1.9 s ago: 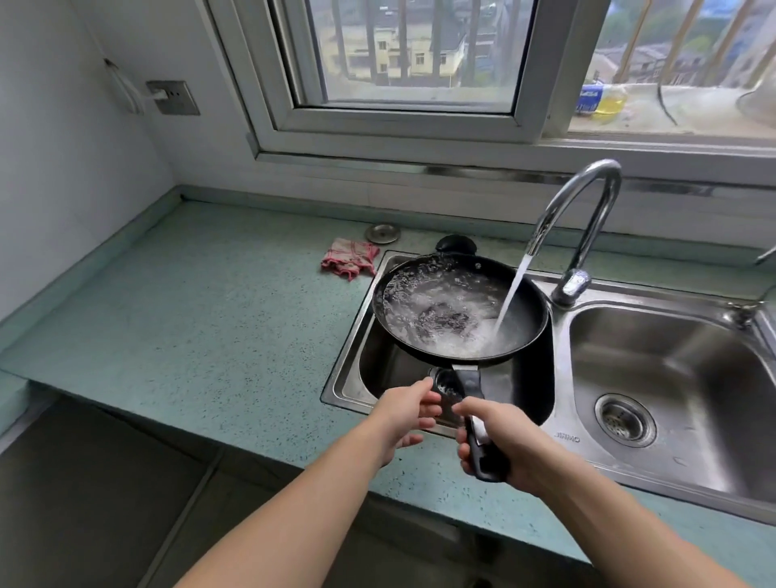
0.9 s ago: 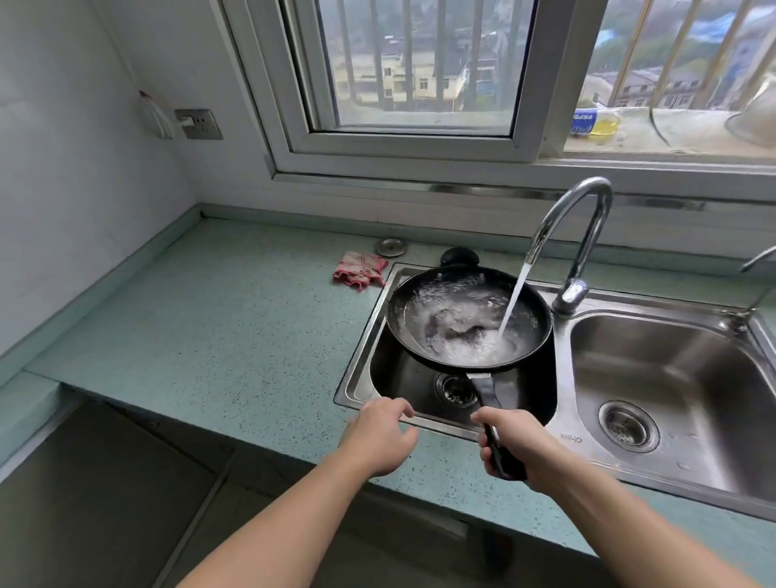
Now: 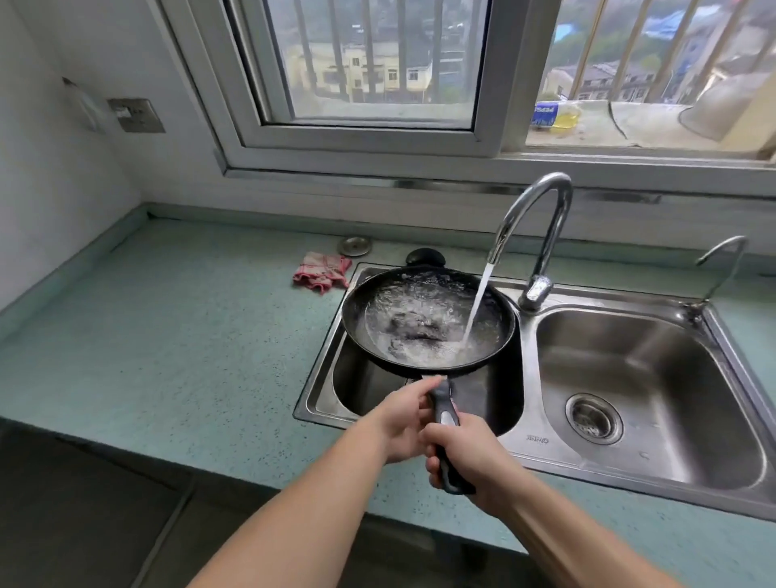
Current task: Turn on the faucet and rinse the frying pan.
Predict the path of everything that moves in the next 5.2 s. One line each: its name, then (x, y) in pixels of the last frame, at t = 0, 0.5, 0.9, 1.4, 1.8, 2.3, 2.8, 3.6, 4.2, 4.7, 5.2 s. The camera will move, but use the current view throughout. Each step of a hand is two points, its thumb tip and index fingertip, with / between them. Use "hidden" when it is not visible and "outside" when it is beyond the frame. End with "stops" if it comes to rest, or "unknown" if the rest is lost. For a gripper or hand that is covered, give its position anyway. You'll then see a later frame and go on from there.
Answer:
black frying pan: (428, 323) (417, 294) (403, 297) (419, 327) (458, 334) (447, 334) (447, 327) (427, 320) (425, 333) (431, 339) (424, 335)
left hand: (444, 380)/(455, 407) (456, 392)/(436, 400) (457, 411)/(444, 424) (468, 430)/(462, 461) (399, 435)/(399, 428) (382, 420)/(384, 417) (378, 422)/(382, 416) (377, 415)/(382, 411) (389, 428)/(392, 427) (385, 432)/(388, 428) (381, 429)/(384, 426)
right hand: (425, 442)/(423, 432) (427, 415)/(456, 420) unknown

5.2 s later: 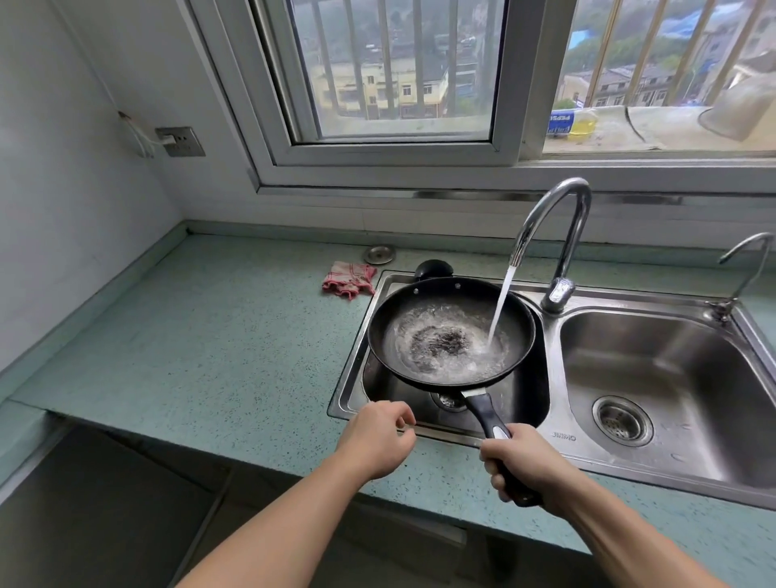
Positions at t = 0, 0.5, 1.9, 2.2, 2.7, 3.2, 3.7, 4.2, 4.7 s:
black frying pan: (451, 333) (453, 335) (441, 334) (454, 331) (435, 335) (447, 328) (438, 326) (448, 319) (437, 297)
left hand: (412, 423)/(415, 420) (424, 428)/(428, 424) (407, 428)/(411, 425) (418, 432)/(422, 430) (402, 436)/(406, 435) (414, 433)/(418, 430) (398, 430)/(401, 428) (472, 379)/(490, 402) (489, 382)/(492, 404)
right hand: (485, 460)/(495, 457) (484, 451)/(487, 445) (457, 452)/(464, 453) (505, 438)/(515, 432) (439, 451)/(447, 448) (489, 444)/(497, 440) (445, 426)/(450, 425) (477, 429)/(481, 423) (478, 421)/(495, 417)

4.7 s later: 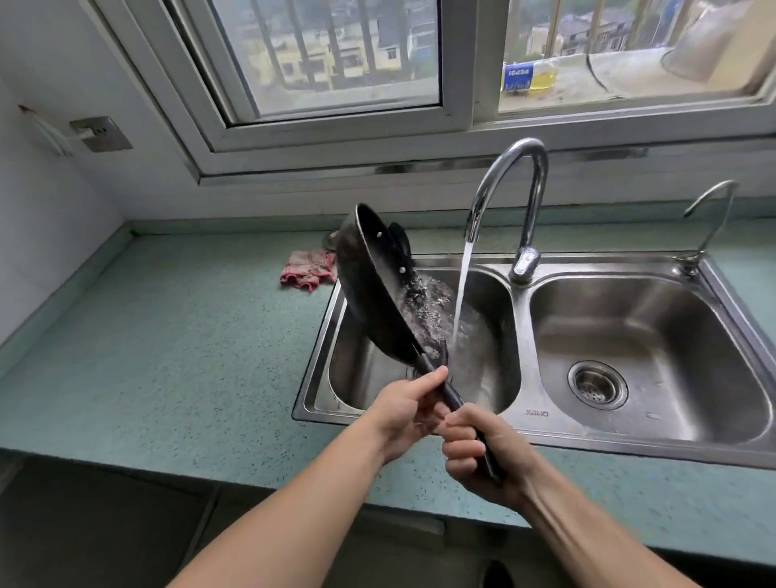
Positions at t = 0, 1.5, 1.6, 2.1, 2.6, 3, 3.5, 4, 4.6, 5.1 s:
black frying pan: (383, 287) (323, 395) (333, 383) (408, 312) (390, 313) (374, 328) (362, 364) (410, 334) (436, 293) (433, 286)
left hand: (448, 372)/(451, 396) (424, 455)/(425, 469) (437, 450)/(436, 459) (487, 415)/(473, 441) (459, 406)/(475, 418) (464, 432)/(474, 436) (463, 471)/(458, 474) (510, 451)/(499, 435) (519, 397)/(516, 386) (509, 386)/(509, 369)
right hand: (433, 420)/(451, 413) (373, 573)/outside (386, 556)/(373, 582) (447, 480)/(456, 449) (447, 483)/(450, 483) (450, 497)/(460, 509) (455, 541)/(470, 541) (495, 481)/(508, 478) (511, 417)/(526, 418) (492, 410)/(501, 422)

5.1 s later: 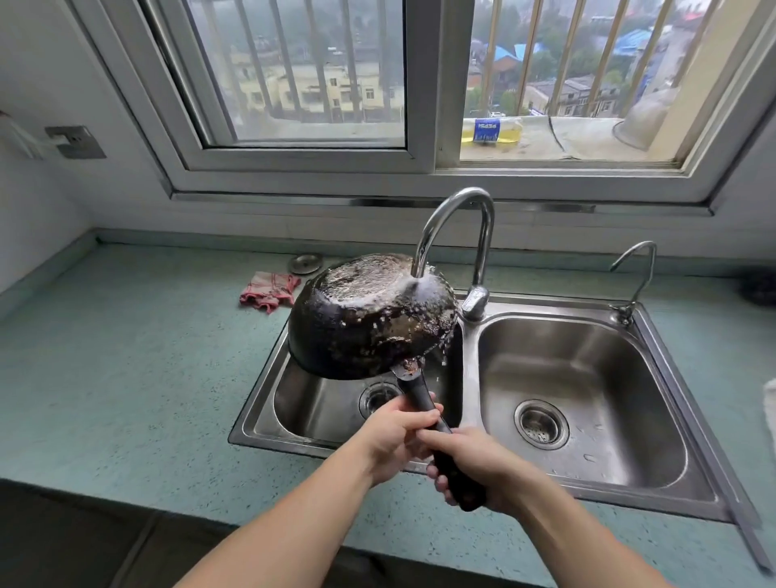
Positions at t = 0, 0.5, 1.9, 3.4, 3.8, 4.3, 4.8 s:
black frying pan: (372, 316) (369, 309) (386, 323) (405, 310) (401, 302) (406, 315) (423, 356)
left hand: (438, 419)/(440, 402) (439, 383)/(439, 391) (368, 448)/(375, 442) (372, 433)/(379, 432) (368, 429)/(377, 427) (368, 438)/(376, 436) (380, 464)/(390, 462)
right hand: (415, 441)/(423, 454) (429, 406)/(438, 427) (442, 446)/(468, 454) (454, 439)/(465, 443) (452, 423)/(466, 424) (460, 448)/(472, 451) (490, 521)/(504, 524)

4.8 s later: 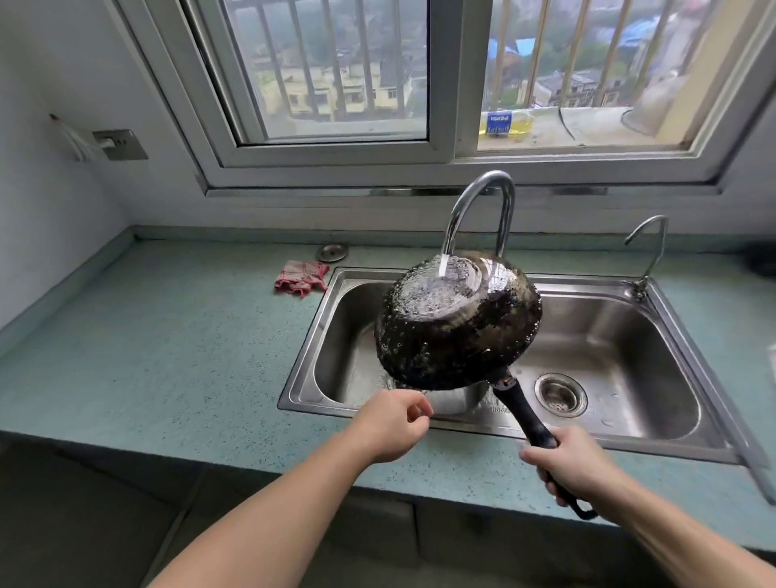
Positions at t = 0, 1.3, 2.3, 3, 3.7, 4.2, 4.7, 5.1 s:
black frying pan: (458, 321) (411, 299) (428, 297) (434, 336) (420, 280) (414, 266) (368, 282) (354, 289)
left hand: (425, 414)/(433, 414) (398, 394)/(403, 393) (413, 395)/(418, 387) (383, 445)/(393, 424) (385, 382)/(390, 355) (397, 370)/(400, 348) (410, 354)/(422, 380) (398, 369)/(388, 388)
right hand: (526, 460)/(539, 461) (484, 416)/(495, 418) (483, 415)/(494, 416) (489, 486)/(507, 494) (472, 393)/(479, 395) (439, 377)/(458, 378) (383, 401)/(394, 400) unknown

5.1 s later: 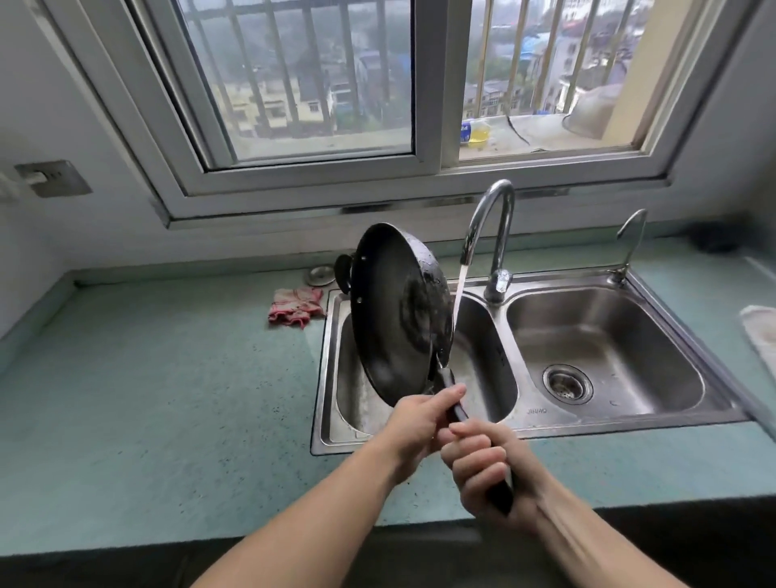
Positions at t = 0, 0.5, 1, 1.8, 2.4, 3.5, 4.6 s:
black frying pan: (400, 314) (413, 356) (549, 382) (529, 319) (499, 309) (515, 317) (416, 338)
left hand: (464, 390)/(459, 412) (494, 450)/(506, 459) (647, 495)/(659, 508) (454, 402)/(449, 407) (419, 380)/(417, 385) (438, 401)/(436, 401) (460, 421)/(493, 434)

